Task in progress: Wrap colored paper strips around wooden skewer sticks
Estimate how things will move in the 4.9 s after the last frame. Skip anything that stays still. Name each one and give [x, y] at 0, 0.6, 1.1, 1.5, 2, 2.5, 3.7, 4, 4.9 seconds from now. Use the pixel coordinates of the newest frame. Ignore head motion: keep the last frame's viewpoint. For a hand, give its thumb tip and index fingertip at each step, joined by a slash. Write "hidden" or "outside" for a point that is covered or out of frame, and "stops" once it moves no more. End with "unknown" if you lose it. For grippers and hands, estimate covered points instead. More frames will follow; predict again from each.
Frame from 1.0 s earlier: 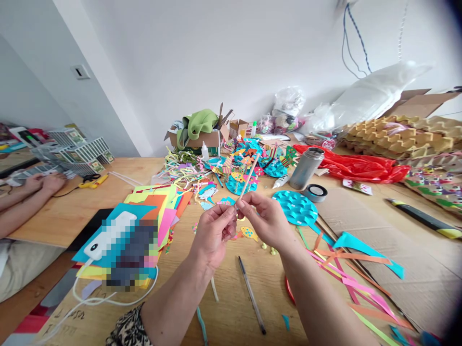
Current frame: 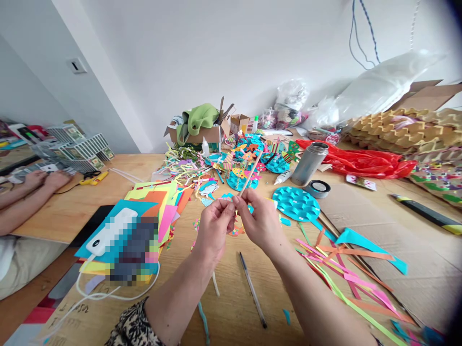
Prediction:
wooden skewer: [247, 185] [244, 187] [250, 196] [256, 198] [266, 189] [266, 192] [263, 192] [266, 191] [227, 270]
pink paper strip: [237, 205] [238, 204] [241, 206] [248, 207] [252, 204] [253, 204] [252, 205] [253, 208] [214, 199]
left hand: [240, 202]/[233, 213] [242, 202]/[236, 211] [248, 208]/[243, 209] [255, 213]/[256, 216] [258, 217]/[258, 220] [258, 217]/[256, 223] [255, 216]/[253, 232] [257, 217]/[255, 233] [218, 190]/[217, 198]
right hand: [235, 198]/[240, 210] [234, 194]/[242, 207] [247, 189]/[248, 204] [253, 185]/[253, 202] [258, 182]/[259, 199] [261, 181]/[260, 193] [260, 182]/[260, 193] [264, 180]/[265, 190] [217, 234]/[228, 250]

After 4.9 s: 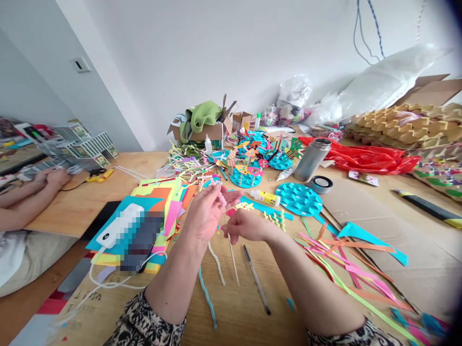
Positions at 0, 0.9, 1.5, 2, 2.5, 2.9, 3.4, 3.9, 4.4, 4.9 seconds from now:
left hand: [224, 184]/[223, 191] [235, 190]/[233, 189] [232, 187]/[231, 194] [230, 186]/[229, 192] [227, 185]/[225, 191] [225, 185]/[225, 190] [226, 184]/[225, 192] [223, 184]/[222, 189] [223, 184]/[221, 189] [219, 181]/[218, 187]
right hand: [222, 227]/[233, 242] [228, 200]/[227, 209] [228, 198]/[226, 206] [224, 202]/[222, 207] [219, 211]/[222, 217] [226, 200]/[220, 210] [223, 204]/[221, 213] [219, 209]/[221, 222] stops

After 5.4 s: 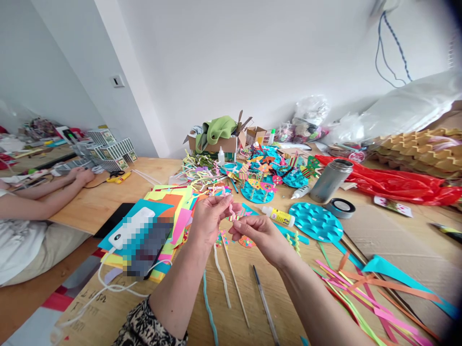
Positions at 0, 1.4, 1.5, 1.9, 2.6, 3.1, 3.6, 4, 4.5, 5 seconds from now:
pink paper strip: [232, 212] [257, 238] [257, 238] [257, 240] [256, 238] [239, 213] [245, 203] [268, 193] [266, 199] [263, 201]
left hand: [235, 196]/[233, 202] [266, 228]/[262, 229] [266, 229]/[262, 231] [267, 231]/[267, 233] [270, 225]/[265, 230] [241, 200]/[238, 204] [249, 203]/[244, 202] [256, 219]/[256, 217] [260, 224]/[257, 226] [261, 229]/[258, 231]
right hand: [233, 222]/[232, 237] [260, 206]/[261, 217] [259, 207]/[261, 218] [266, 208]/[266, 219] [257, 208]/[258, 220] [243, 223]/[244, 236] [245, 221]/[246, 230] [261, 207]/[260, 211] [258, 216]/[262, 228] [255, 221]/[264, 233]

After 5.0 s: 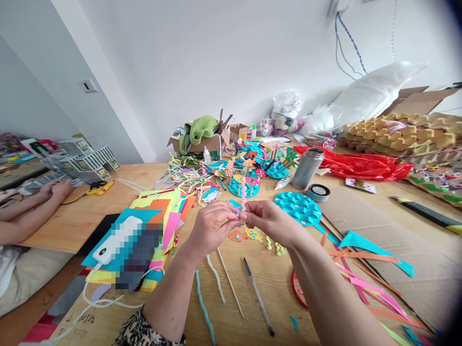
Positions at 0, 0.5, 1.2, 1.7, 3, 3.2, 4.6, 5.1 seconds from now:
pink paper strip: [244, 195] [247, 191] [229, 211] [231, 218] [276, 238] hidden hidden [267, 238]
cream paper strip: [217, 278] [217, 278] [217, 278] [217, 278] [217, 278] [217, 278] [216, 217] [208, 225]
left hand: [244, 222]/[241, 224] [244, 220]/[241, 215] [230, 204]/[229, 204] [232, 203]/[231, 204] [225, 200]/[224, 193] [217, 197]/[215, 190] [227, 202]/[227, 208] [212, 193]/[217, 196]
right hand: [237, 215]/[248, 226] [238, 210]/[244, 217] [230, 231]/[237, 235] [228, 220]/[236, 229] [272, 232]/[278, 232] [257, 231]/[258, 233] [230, 236]/[233, 242] [225, 264]/[232, 259]

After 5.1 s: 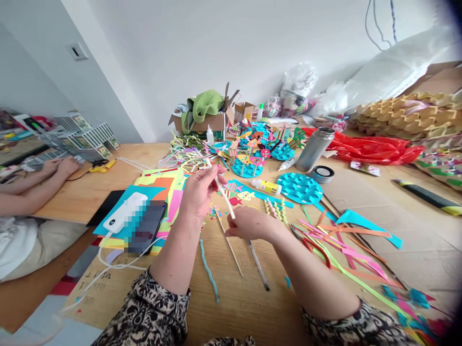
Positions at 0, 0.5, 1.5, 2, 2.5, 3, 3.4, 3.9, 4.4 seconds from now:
wooden skewer: [229, 243] [243, 234] [236, 167] [235, 166] [235, 165] [233, 157] [236, 162] [244, 180] [236, 177]
cream paper strip: [221, 189] [221, 194] [235, 184] [234, 184] [233, 184] [237, 179] [239, 171] [265, 163] [245, 168]
left hand: [219, 167]/[224, 171] [231, 175]/[237, 185] [238, 174]/[243, 187] [238, 175]/[240, 191] [239, 175]/[246, 179] [237, 173]/[243, 178] [239, 175]/[238, 180] [244, 186]/[247, 186] [243, 181]/[243, 173]
right hand: [228, 234]/[235, 231] [238, 221]/[240, 227] [235, 183]/[244, 175] [233, 183]/[243, 177] [235, 186]/[239, 183] [238, 188]/[239, 185] [242, 178]/[243, 182] [264, 166]/[262, 167] [247, 172]/[245, 179]

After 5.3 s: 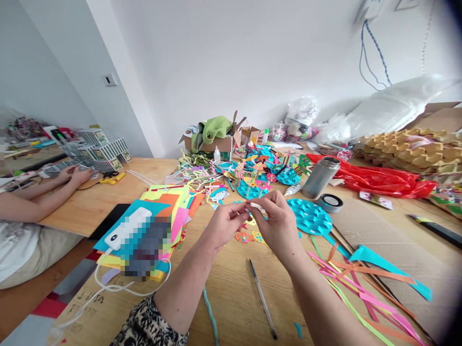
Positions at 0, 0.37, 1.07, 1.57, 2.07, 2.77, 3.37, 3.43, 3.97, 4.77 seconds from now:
wooden skewer: [242, 210] [248, 209] [251, 206] [243, 206] [247, 208] [244, 208] [228, 217] [228, 217] [226, 221] [244, 209]
cream paper strip: [256, 206] [278, 196] [278, 200] [269, 202] [254, 203] [251, 203] [254, 201] [254, 201] [255, 202] [250, 207]
left hand: [257, 214]/[258, 207] [254, 214]/[257, 206] [252, 217]/[256, 203] [249, 211]/[251, 195] [251, 213]/[255, 204] [249, 210]/[249, 199] [241, 210]/[257, 198] [240, 211]/[258, 198] [242, 211]/[257, 199] [248, 207]/[248, 207]
right hand: [251, 205]/[248, 206] [269, 193]/[269, 207] [259, 197]/[261, 204] [253, 200]/[254, 208] [251, 202]/[256, 218] [252, 200]/[254, 211] [255, 199]/[257, 211] [255, 199]/[256, 210] [252, 201]/[256, 209] [250, 207]/[252, 217]

